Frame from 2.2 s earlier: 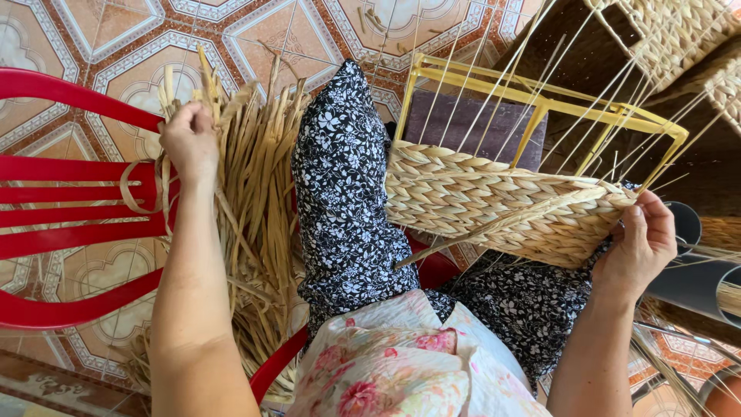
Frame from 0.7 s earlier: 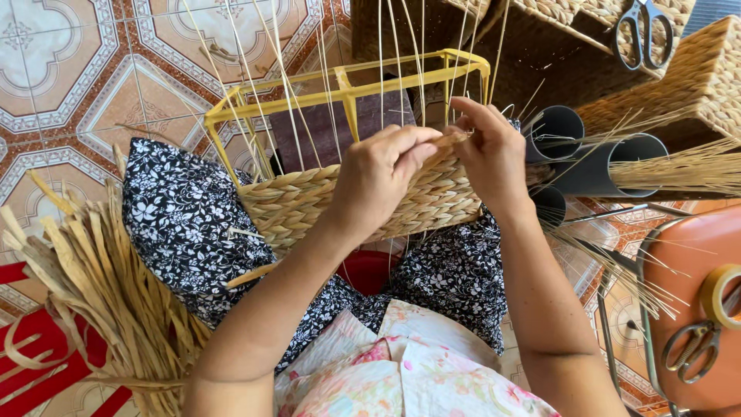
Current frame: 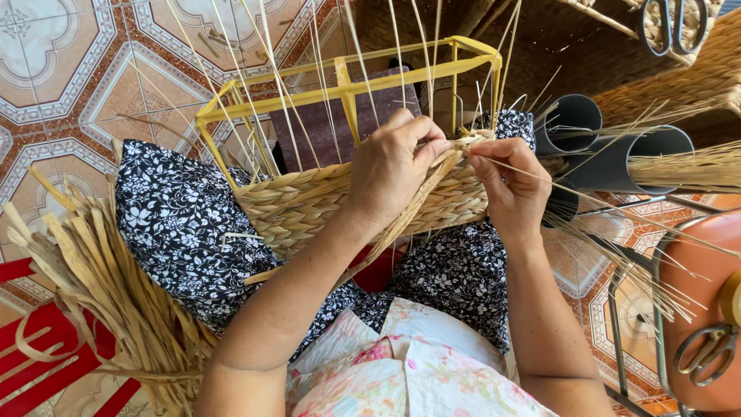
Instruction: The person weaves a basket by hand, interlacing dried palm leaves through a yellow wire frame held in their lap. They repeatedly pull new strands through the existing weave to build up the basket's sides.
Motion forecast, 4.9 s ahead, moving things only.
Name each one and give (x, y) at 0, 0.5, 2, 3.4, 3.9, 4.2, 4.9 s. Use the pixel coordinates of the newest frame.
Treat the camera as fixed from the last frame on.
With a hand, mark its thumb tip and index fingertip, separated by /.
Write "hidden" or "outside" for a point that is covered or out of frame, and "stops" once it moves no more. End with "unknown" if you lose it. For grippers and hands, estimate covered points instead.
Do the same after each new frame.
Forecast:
dried palm leaf strand: (269, 275) (275, 273) (416, 161) (367, 161) (403, 148) (380, 196) (297, 102)
dried palm leaf strand: (405, 214) (413, 215) (412, 70) (341, 93) (399, 53) (312, 171) (261, 227)
left hand: (448, 144)/(435, 144) (447, 143)/(436, 139) (425, 112)/(424, 121) (350, 133)/(374, 138) (431, 132)/(426, 121) (386, 160)/(340, 90) (369, 178)/(384, 146)
right hand: (474, 159)/(478, 152) (459, 163)/(465, 158) (445, 125)/(446, 119) (406, 138)/(409, 130) (421, 131)/(418, 125) (406, 141)/(399, 134) (424, 121)/(420, 117)

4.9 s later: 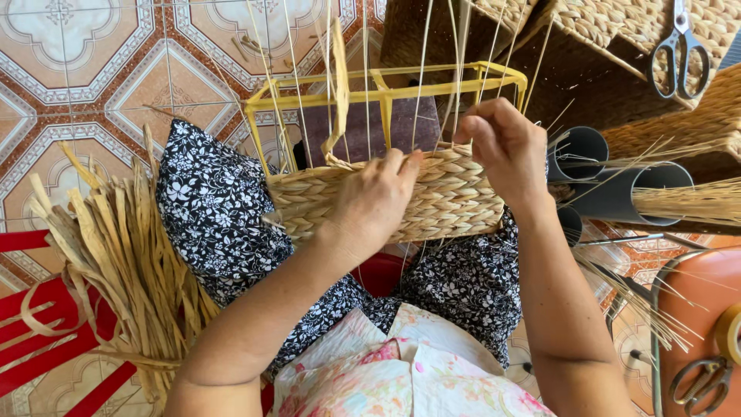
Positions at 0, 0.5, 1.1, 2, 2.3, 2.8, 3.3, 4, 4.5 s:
dried palm leaf strand: (339, 98) (339, 76) (339, 76) (246, 166) (339, 182) (310, 95) (335, 116) (370, 189) (370, 189)
dried palm leaf strand: (289, 212) (328, 81) (307, 117) (299, 180) (335, 176) (366, 84) (400, 77) (388, 117) (281, 158)
left hand: (397, 177)/(416, 148) (421, 159)/(402, 148) (380, 148)/(373, 116) (370, 176)/(362, 176) (312, 191)/(298, 190) (376, 169)/(371, 165) (383, 124)/(387, 113) (351, 154)/(353, 147) (156, 173)/(154, 147)
right hand: (457, 128)/(453, 124) (420, 139)/(426, 133) (412, 144)/(409, 144) (408, 163)/(399, 147) (396, 162)/(393, 152) (404, 137)/(418, 122) (394, 138)/(400, 142) (485, 140)/(490, 121) (516, 147)/(509, 134)

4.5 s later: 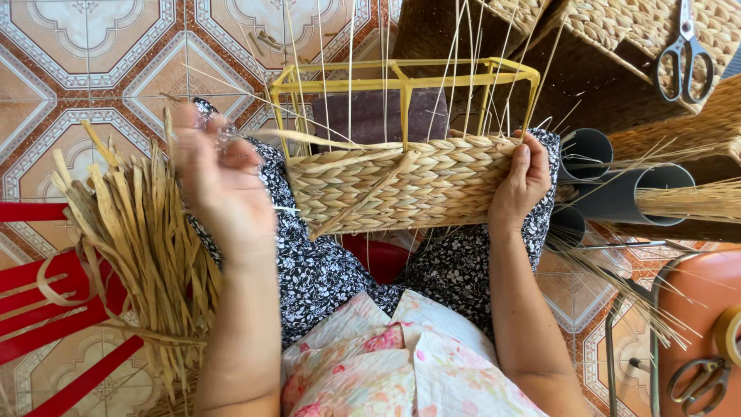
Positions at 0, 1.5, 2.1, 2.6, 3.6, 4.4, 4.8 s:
left hand: (194, 141)/(192, 118) (376, 161)/(388, 141) (394, 132)/(395, 124) (367, 141)/(361, 136) (379, 154)/(362, 147) (363, 136)/(363, 108) (336, 144)/(327, 141)
right hand: (526, 145)/(520, 133) (451, 154)/(445, 135) (411, 134)/(415, 130) (403, 134)/(397, 135) (386, 129)/(397, 129) (382, 130)/(380, 130) (369, 137)/(375, 124)

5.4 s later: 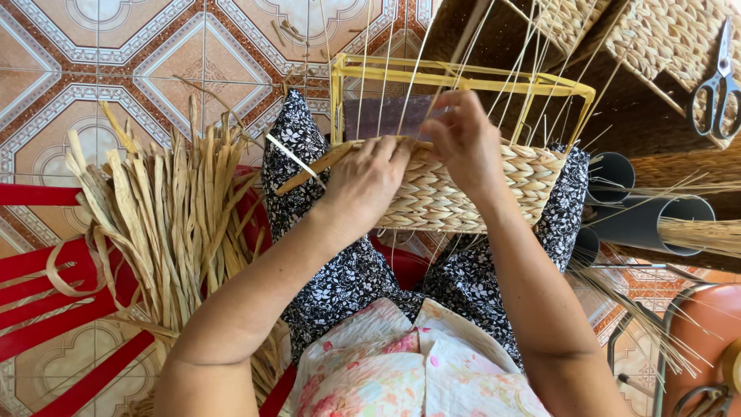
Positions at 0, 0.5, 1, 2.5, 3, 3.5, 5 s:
long dried palm leaf strand: hidden hidden hidden (171, 201) (215, 195) (279, 187) (403, 155)
left hand: (395, 173)/(406, 137) (399, 126)/(382, 124) (404, 142)/(397, 130) (140, 138)/(141, 136) unknown
right hand: (437, 120)/(438, 116) (407, 127)/(411, 124) (405, 132)/(402, 129) (453, 158)/(443, 152) (417, 164)/(408, 145) (415, 156)/(407, 139) (410, 117)/(413, 119)

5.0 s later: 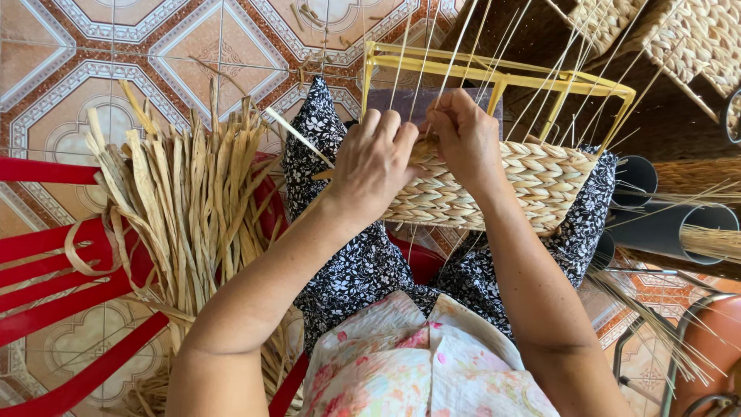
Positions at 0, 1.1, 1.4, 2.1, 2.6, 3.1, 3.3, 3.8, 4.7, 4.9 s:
long dried palm leaf strand: (423, 153) (311, 276) (344, 224) (358, 230) (366, 137) (339, 86) (325, 57) (241, 82) (306, 199) (298, 256)
left hand: (412, 163)/(403, 136) (414, 145)/(400, 151) (417, 96)/(415, 102) (360, 139)/(350, 116) (356, 119)/(356, 118) (380, 118)/(386, 107) (387, 90)/(392, 91) (368, 136)/(350, 98) (337, 138)/(325, 133) (343, 132)/(324, 131)
right hand: (433, 114)/(435, 117) (418, 125)/(424, 116) (423, 123)/(424, 120) (408, 122)/(414, 118) (384, 136)/(383, 128) (400, 122)/(406, 113) (403, 123)/(405, 117) (385, 130)/(377, 126) (367, 132)/(367, 126) (372, 118)/(378, 113)

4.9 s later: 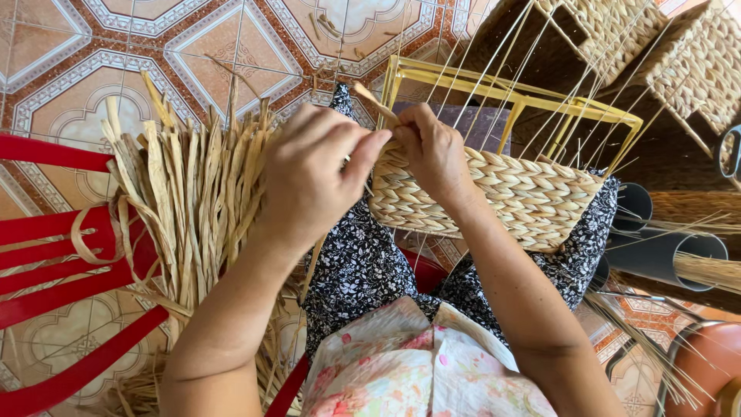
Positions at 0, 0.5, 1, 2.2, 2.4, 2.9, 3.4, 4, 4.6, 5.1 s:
long dried palm leaf strand: (316, 253) (392, 146) (294, 194) (286, 244) (333, 195) (346, 136) (326, 110) (371, 120) (403, 106) (394, 105)
left hand: (381, 135)/(363, 132) (384, 125)/(378, 133) (381, 126)/(366, 106) (368, 165)/(362, 154) (410, 189)/(397, 163) (378, 155)/(369, 142) (383, 139)/(375, 132) (380, 128)/(382, 124) (390, 124)/(400, 134) (383, 136)/(391, 134)
right hand: (400, 126)/(406, 122) (414, 123)/(419, 119) (411, 115)/(420, 106) (367, 127)/(375, 124) (363, 117)/(374, 116) (368, 106)/(372, 104) (371, 113)/(376, 111) (375, 119)/(374, 116) (415, 122)/(430, 99) (408, 137)/(412, 110)

